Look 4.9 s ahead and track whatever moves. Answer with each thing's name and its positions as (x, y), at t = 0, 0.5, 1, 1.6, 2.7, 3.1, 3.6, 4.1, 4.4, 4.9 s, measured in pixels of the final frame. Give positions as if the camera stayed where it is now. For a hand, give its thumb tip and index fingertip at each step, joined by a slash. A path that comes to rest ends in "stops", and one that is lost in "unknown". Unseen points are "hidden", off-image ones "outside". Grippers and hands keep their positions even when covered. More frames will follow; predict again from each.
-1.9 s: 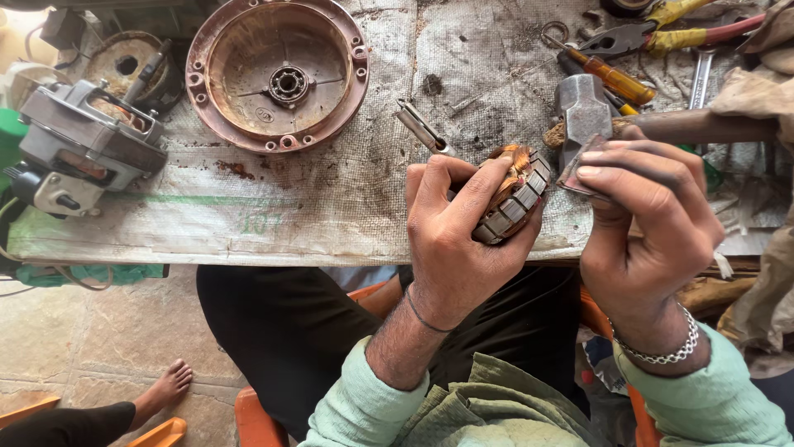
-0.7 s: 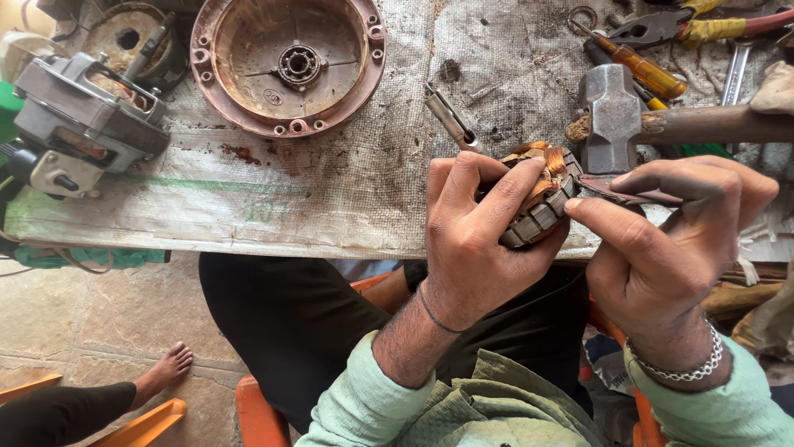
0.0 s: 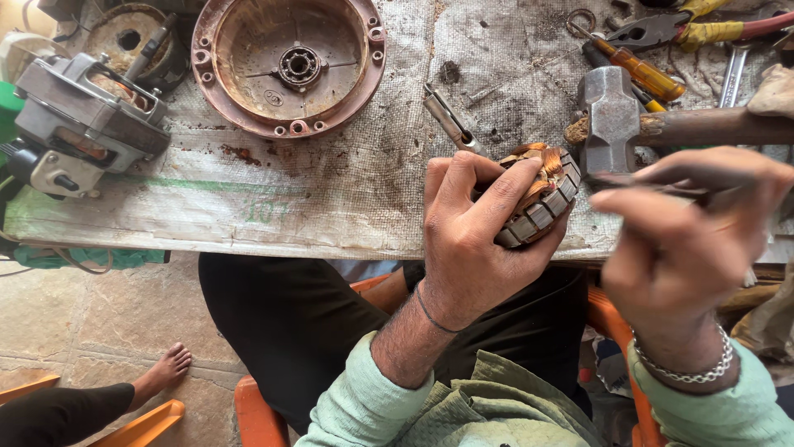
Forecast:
copper-wound fan stator with shaft: (535, 194) (523, 191) (525, 188) (524, 188) (523, 187) (536, 194) (536, 194) (539, 196) (542, 193) (552, 193)
folded reddish-brown sandpaper: (645, 184) (641, 150) (633, 115) (638, 138) (661, 172) (594, 165) (584, 185) (588, 168) (592, 187) (604, 188)
left hand: (556, 210)/(535, 158) (552, 202)/(524, 153) (555, 200)/(525, 155) (550, 202)/(525, 152) (564, 201)/(522, 146) (566, 210)/(540, 156) (553, 212)/(537, 160) (558, 215)/(541, 155) (561, 223)/(547, 155) (566, 228)/(559, 157)
right hand: (639, 197)/(612, 195) (670, 141)/(691, 131) (656, 151)/(689, 79) (650, 137)/(671, 120) (641, 172)/(689, 140) (583, 186)/(596, 182) (586, 195)/(574, 191) (587, 204)/(564, 212) (589, 223)/(559, 232) (598, 225)/(570, 232)

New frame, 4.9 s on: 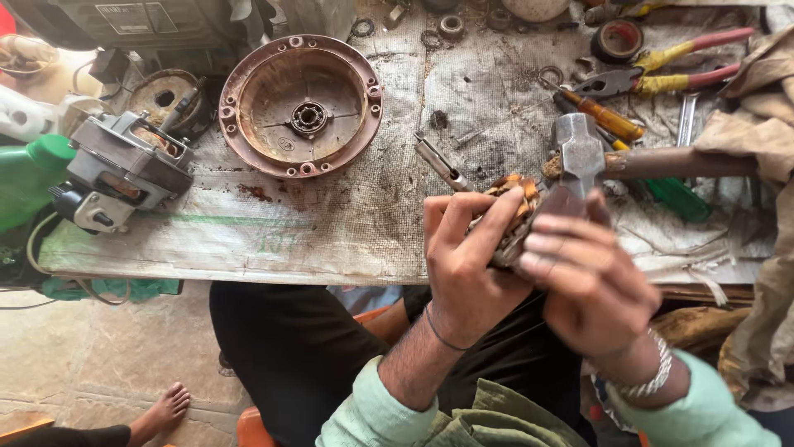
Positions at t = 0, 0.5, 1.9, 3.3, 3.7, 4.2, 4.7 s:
copper-wound fan stator with shaft: (516, 219) (511, 218) (479, 228) (499, 225) (486, 226) (484, 226) (493, 222)
folded reddish-brown sandpaper: (556, 214) (550, 200) (515, 210) (539, 203) (538, 200) (538, 212) (538, 211)
left hand: (532, 247)/(518, 189) (529, 238)/(515, 187) (499, 248)/(482, 206) (519, 244)/(507, 197) (504, 255)/(483, 179) (502, 267)/(471, 189) (509, 256)/(484, 191)
right hand: (555, 244)/(531, 250) (564, 235)/(545, 236) (524, 228)/(518, 238) (544, 231)/(527, 241) (536, 211)/(538, 214) stops

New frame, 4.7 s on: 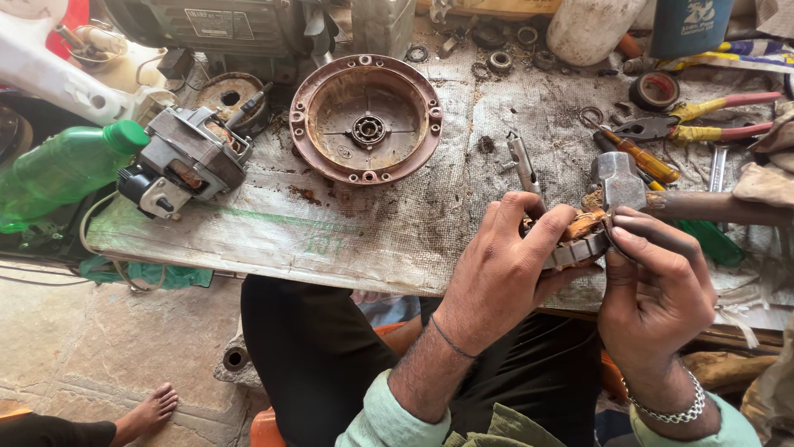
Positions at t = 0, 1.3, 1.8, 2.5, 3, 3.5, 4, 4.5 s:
folded reddish-brown sandpaper: (618, 233) (619, 228) (633, 238) (642, 240) (641, 243) (638, 238) (650, 226) (661, 216)
left hand: (584, 273)/(570, 209) (592, 265)/(588, 205) (577, 270)/(589, 210) (589, 271)/(583, 213) (584, 273)/(587, 212) (593, 277)/(586, 211) (599, 274)/(591, 214) (602, 269)/(600, 211)
right hand: (610, 237)/(622, 231) (605, 247)/(615, 236) (612, 271)/(594, 265) (589, 274)/(601, 258) (588, 276)/(604, 270) (596, 266)/(609, 256) (606, 265)/(614, 251) (610, 258)/(618, 245)

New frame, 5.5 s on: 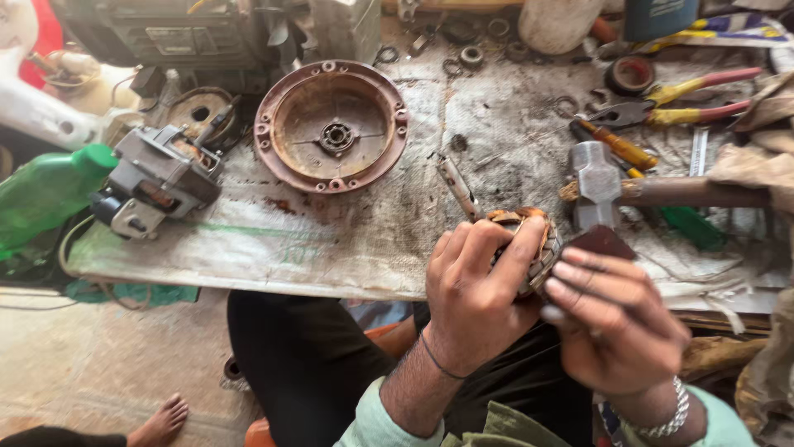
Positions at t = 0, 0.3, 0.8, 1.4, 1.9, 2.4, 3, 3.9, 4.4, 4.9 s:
copper-wound fan stator with shaft: (528, 251) (522, 248) (517, 252) (523, 252) (503, 256) (513, 254) (515, 253) (520, 252) stops
folded reddish-brown sandpaper: (593, 252) (581, 235) (582, 229) (581, 254) (555, 253) (572, 229) (580, 246) (580, 245) (588, 243) (583, 252)
left hand: (538, 279)/(539, 217) (531, 270)/(534, 212) (539, 278)/(533, 221) (542, 263)/(536, 207) (520, 270)/(511, 217) (537, 280)/(522, 221) (531, 273)/(531, 214) (535, 269)/(532, 212) (541, 269)/(540, 209) (543, 267)/(541, 211)
right hand: (548, 282)/(554, 270) (560, 277)/(558, 266) (552, 273)/(557, 262) (537, 286)/(545, 275) (535, 284)/(538, 279) (546, 276)/(553, 265) (544, 282)/(550, 270) (545, 283)/(551, 274) (550, 275)/(557, 265) (546, 283)/(546, 273)

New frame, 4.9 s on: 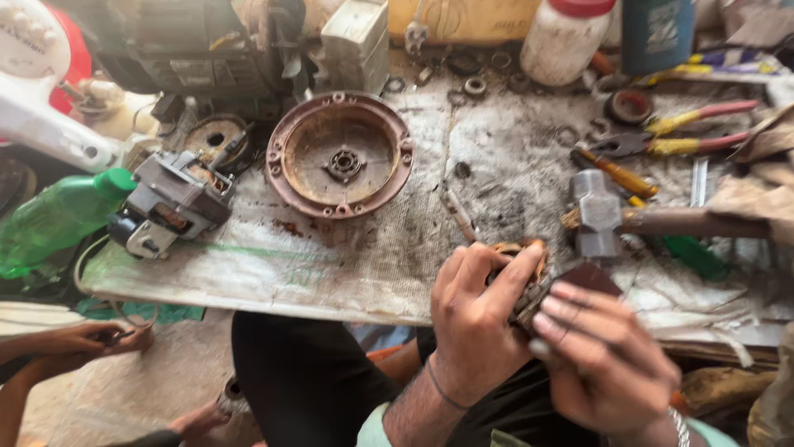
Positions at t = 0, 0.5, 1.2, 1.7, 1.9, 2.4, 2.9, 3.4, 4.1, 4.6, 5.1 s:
folded reddish-brown sandpaper: (579, 286) (586, 266) (585, 252) (575, 254) (576, 253) (573, 253) (571, 253) (575, 250) (569, 255) (576, 250) (591, 255)
left hand: (542, 298)/(539, 244) (537, 307)/(533, 249) (546, 299)/(535, 245) (544, 299)/(511, 226) (543, 304)/(515, 241) (528, 325)/(500, 249) (529, 323)/(488, 253) (536, 310)/(497, 253) (531, 304)/(506, 253) (540, 294)/(519, 244) (542, 294)/(530, 251)
right hand: (545, 314)/(544, 305) (562, 307)/(558, 300) (559, 281)/(570, 269) (553, 279)/(565, 265) (552, 277)/(565, 264) (555, 278)/(565, 269) (553, 278)/(566, 267) (559, 277)/(569, 262) (555, 276)/(563, 264) (552, 279)/(560, 266) (575, 287)/(562, 277)

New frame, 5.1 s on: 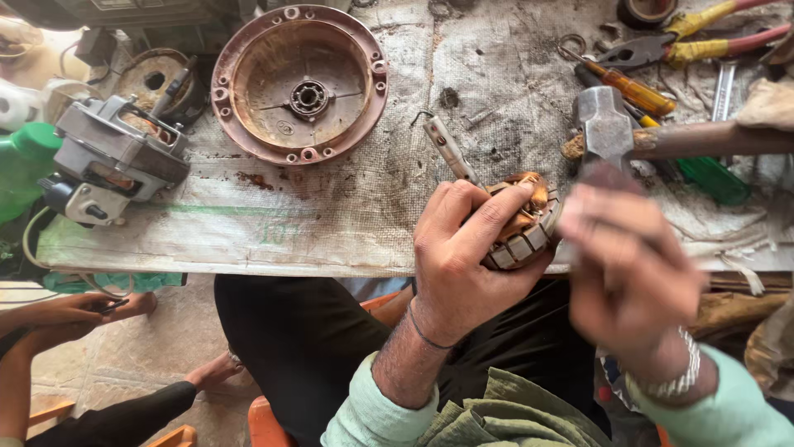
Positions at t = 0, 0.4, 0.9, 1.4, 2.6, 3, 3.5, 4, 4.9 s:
copper-wound fan stator with shaft: (522, 223) (522, 220) (515, 223) (519, 224) (525, 225) (525, 226) (519, 221) (500, 223) (494, 194)
folded reddish-brown sandpaper: (605, 185) (600, 175) (597, 186) (597, 206) (612, 184) (612, 180) (615, 171) (613, 172) (608, 173)
left hand: (543, 237)/(528, 186) (542, 234)/(525, 187) (539, 235)/(522, 189) (536, 246)/(527, 187) (543, 237)/(531, 188) (546, 234)/(529, 188) (547, 234)/(524, 181) (528, 249)/(508, 185) (531, 223)/(484, 156)
right hand: (584, 226)/(568, 216) (562, 229)/(561, 218) (581, 232)/(564, 222) (572, 245)/(558, 244) (596, 221)/(575, 219) (596, 222)/(580, 219) (604, 190)/(599, 189) (628, 183)/(625, 177) (617, 184)/(617, 178)

